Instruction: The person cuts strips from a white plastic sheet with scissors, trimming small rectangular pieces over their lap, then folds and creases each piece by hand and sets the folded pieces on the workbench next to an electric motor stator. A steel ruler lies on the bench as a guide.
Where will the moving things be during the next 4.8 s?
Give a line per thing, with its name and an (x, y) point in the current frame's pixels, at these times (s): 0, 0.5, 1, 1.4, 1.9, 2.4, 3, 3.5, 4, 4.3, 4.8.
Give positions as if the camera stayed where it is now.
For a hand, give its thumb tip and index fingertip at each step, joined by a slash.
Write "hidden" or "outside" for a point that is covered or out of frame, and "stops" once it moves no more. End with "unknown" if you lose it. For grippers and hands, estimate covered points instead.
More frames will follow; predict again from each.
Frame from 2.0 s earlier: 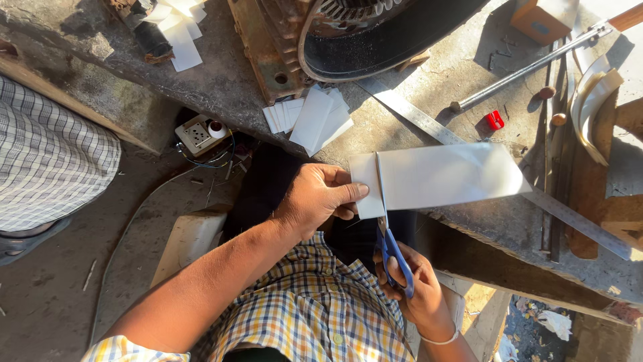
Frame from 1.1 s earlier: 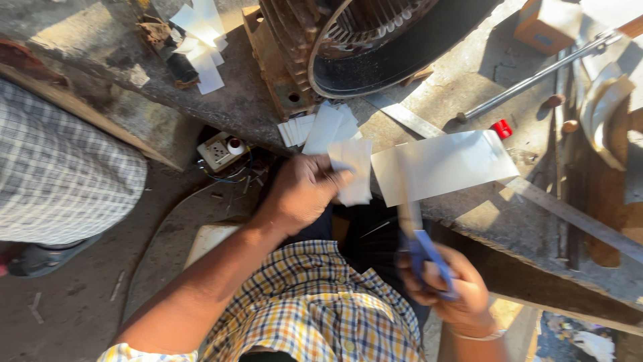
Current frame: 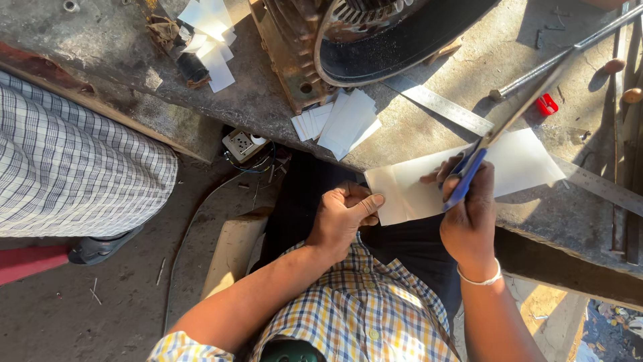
blue-handled scissors: (484, 146) (492, 142) (493, 253) (442, 291) (414, 254) (414, 254) (422, 242) (414, 214) (520, 116) (508, 109) (503, 121)
white plastic sheet strip: (467, 176) (463, 179) (461, 186) (464, 179) (469, 187) (472, 184) (475, 195) (466, 171) (470, 173) (470, 173) (464, 185)
small white plastic template piece: (385, 196) (382, 193) (382, 197) (392, 187) (396, 196) (397, 193) (405, 198) (398, 174) (331, 124) (338, 108) (389, 192)
small white plastic rectangle: hidden hidden hidden hidden hidden hidden hidden hidden (337, 121) (358, 113) (354, 119)
left hand: (381, 197)/(375, 199) (378, 196)/(378, 194) (377, 196)/(379, 192) (386, 186)/(387, 177) (391, 197)/(390, 187) (392, 193)/(391, 183) (400, 197)/(399, 190) (391, 172)/(394, 170) (329, 123)/(330, 100) (337, 128)/(341, 112) (385, 191)/(385, 189)
right hand: (452, 175)/(452, 169) (460, 175)/(457, 165) (491, 300)/(466, 272) (448, 309)/(447, 302) (422, 286)/(404, 278) (419, 287)/(404, 279) (430, 276)/(408, 266) (418, 242)/(404, 243) (495, 150)/(495, 153) (492, 144)/(486, 153) (490, 156)/(481, 158)

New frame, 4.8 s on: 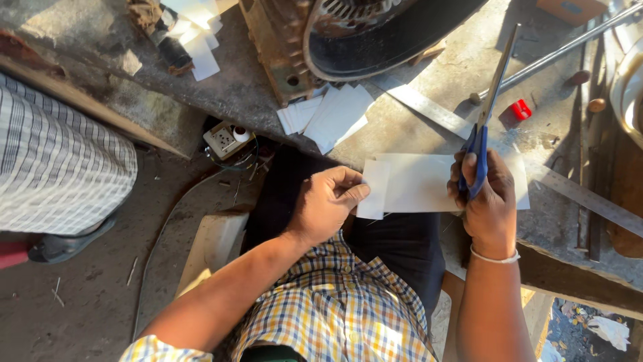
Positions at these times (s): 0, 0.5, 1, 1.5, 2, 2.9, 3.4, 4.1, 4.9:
blue-handled scissors: (482, 123) (477, 135) (458, 262) (412, 271) (403, 260) (402, 254) (408, 220) (509, 116) (466, 139)
white plastic sheet strip: (444, 183) (441, 191) (443, 183) (446, 182) (444, 185) (442, 178) (448, 175) (455, 166) (433, 188)
small white plastic template piece: (373, 189) (384, 194) (381, 188) (386, 186) (387, 190) (386, 186) (393, 177) (387, 185) (382, 192)
left hand: (369, 188)/(368, 186) (378, 192)/(381, 192) (374, 188)/(375, 186) (378, 187)/(377, 182) (379, 191)/(378, 185) (378, 184)/(380, 182) (384, 174)/(385, 178) (327, 107)/(333, 95) (378, 194)/(376, 190)
right hand: (470, 156)/(461, 158) (467, 168)/(456, 166) (466, 299)/(444, 275) (424, 301)/(419, 284) (406, 289)/(398, 287) (402, 285)/(397, 284) (410, 248)/(392, 247) (492, 152)/(485, 153) (459, 172)/(446, 170)

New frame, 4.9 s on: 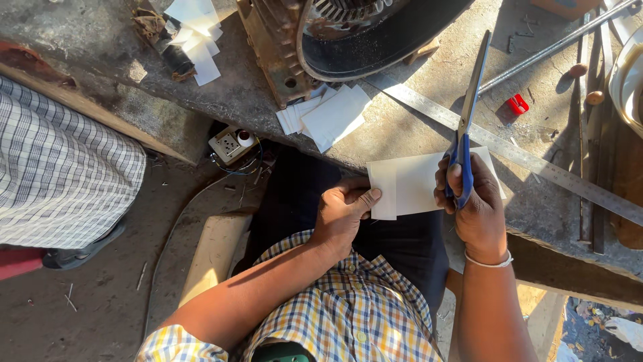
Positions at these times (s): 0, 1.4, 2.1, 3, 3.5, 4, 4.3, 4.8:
blue-handled scissors: (462, 134) (423, 282) (407, 255) (406, 254) (411, 245) (414, 206) (412, 203) (514, 125)
white plastic sheet strip: (432, 184) (436, 176) (438, 180) (436, 177) (443, 182) (441, 161) (442, 157) (448, 157)
small white plastic template piece: (382, 190) (386, 180) (391, 184) (387, 183) (396, 186) (399, 163) (397, 160) (381, 167)
left hand: (378, 191)/(376, 188) (381, 181)/(380, 181) (386, 186)/(386, 182) (384, 183)/(383, 182) (389, 186)/(389, 186) (392, 161)/(392, 167) (391, 158)/(393, 164) (330, 106)/(334, 97)
right hand: (456, 167)/(444, 166) (430, 305)/(433, 295) (411, 283)/(401, 281) (409, 287)/(403, 286) (417, 280)/(400, 269) (416, 235)/(401, 233) (412, 236)/(401, 232) (503, 163)/(495, 167)

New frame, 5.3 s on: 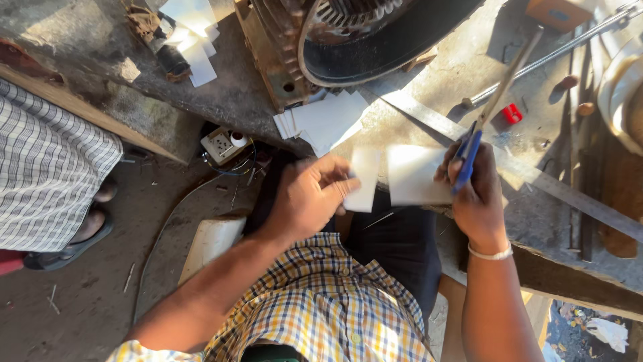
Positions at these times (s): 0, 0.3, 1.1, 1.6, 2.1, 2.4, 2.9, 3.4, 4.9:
blue-handled scissors: (476, 131) (475, 149) (493, 163) (422, 283) (406, 250) (403, 245) (402, 245) (401, 243) (461, 122)
white plastic sheet strip: (427, 175) (414, 193) (421, 192) (422, 172) (425, 179) (426, 180) (423, 178) stops
small white plastic template piece: (362, 180) (379, 198) (386, 195) (388, 176) (389, 184) (389, 184) (386, 182) (386, 181) hidden
left hand: (354, 181)/(353, 177) (374, 201)/(370, 199) (384, 196)/(380, 199) (385, 180)/(381, 176) (383, 189)/(380, 184) (384, 190)/(381, 185) (381, 185)/(378, 183) (381, 184)/(378, 184) (322, 120)/(329, 107)
right hand: (455, 162)/(455, 155) (452, 183)/(447, 167) (473, 199)/(462, 179) (427, 307)/(420, 284) (412, 277)/(391, 271) (410, 273)/(390, 265) (413, 286)/(391, 266) (400, 275)/(390, 274) (452, 155)/(442, 157)

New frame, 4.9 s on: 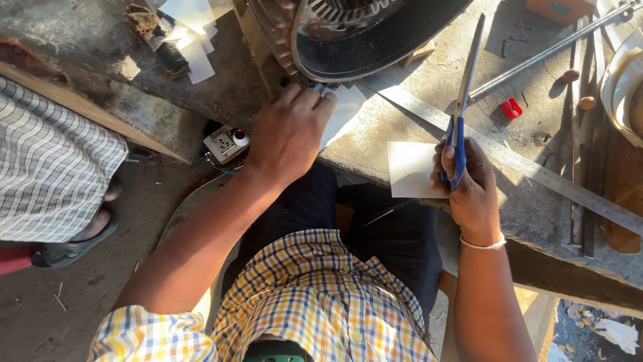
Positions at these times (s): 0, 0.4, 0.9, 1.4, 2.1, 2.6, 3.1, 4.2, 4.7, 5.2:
blue-handled scissors: (458, 117) (450, 137) (456, 155) (440, 276) (409, 257) (408, 256) (408, 255) (420, 205) (472, 189) (456, 108)
white plastic sheet strip: (422, 170) (410, 183) (410, 195) (414, 177) (428, 185) (428, 186) (428, 186) (435, 162) (422, 163) (422, 163)
small white plastic template piece: hidden (373, 191) (387, 193) (389, 178) (398, 185) (397, 186) (398, 185) (408, 163) (387, 155) (385, 176)
small white plastic rectangle: (337, 109) (323, 112) (323, 112) (323, 112) (323, 112) (323, 112) (323, 112) (323, 112) (323, 112) hidden
small white plastic rectangle: hidden hidden hidden hidden hidden hidden hidden hidden (399, 153) (337, 106)
left hand: (319, 115)/(325, 102) (371, 193)/(370, 189) (383, 194)/(380, 197) (382, 180)/(382, 177) (390, 188)/(388, 181) (391, 189)/(388, 182) (390, 188)/(388, 182) (402, 164)/(400, 164) (381, 154)/(381, 146) (327, 104)/(330, 89)
right hand: (450, 149)/(440, 152) (441, 170)/(431, 164) (447, 191)/(435, 180) (449, 310)/(419, 282) (414, 288)/(396, 277) (411, 288)/(394, 279) (413, 291)/(397, 282) (422, 237)/(404, 230) (461, 219)/(449, 216) (445, 141)/(438, 143)

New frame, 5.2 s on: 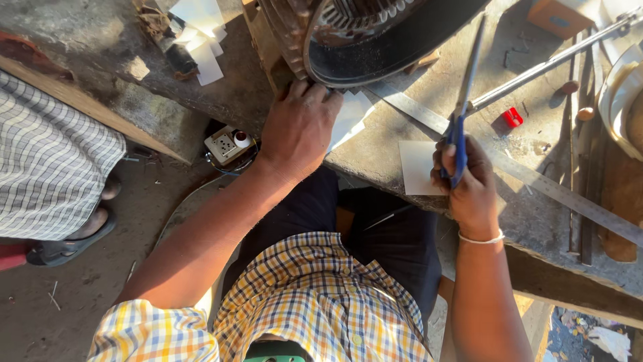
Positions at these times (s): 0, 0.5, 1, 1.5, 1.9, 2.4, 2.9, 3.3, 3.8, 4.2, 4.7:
blue-handled scissors: (459, 116) (451, 144) (478, 200) (440, 283) (415, 284) (407, 272) (402, 270) (410, 260) (406, 256) stops
white plastic sheet strip: (422, 168) (414, 190) (413, 208) (411, 186) (410, 181) (414, 174) (416, 167) (423, 182) stops
small white plastic template piece: (388, 181) (386, 198) (393, 207) (396, 189) (390, 181) (386, 175) (385, 170) (393, 183) stops
small white plastic rectangle: (343, 111) (329, 116) stops
left hand: (333, 108)/(336, 94) (382, 201)/(378, 201) (387, 207)/(387, 201) (388, 189)/(388, 179) (383, 181)/(381, 171) (378, 174)/(376, 164) (372, 171)/(371, 161) (385, 183)/(385, 175) (388, 189)/(387, 180) stops
right hand: (448, 148)/(441, 150) (446, 178)/(432, 175) (472, 240)/(454, 221) (446, 309)/(426, 299) (425, 311)/(419, 297) (413, 299)/(410, 295) (409, 302)/(403, 288) (411, 295)/(398, 282) (415, 288)/(393, 275) stops

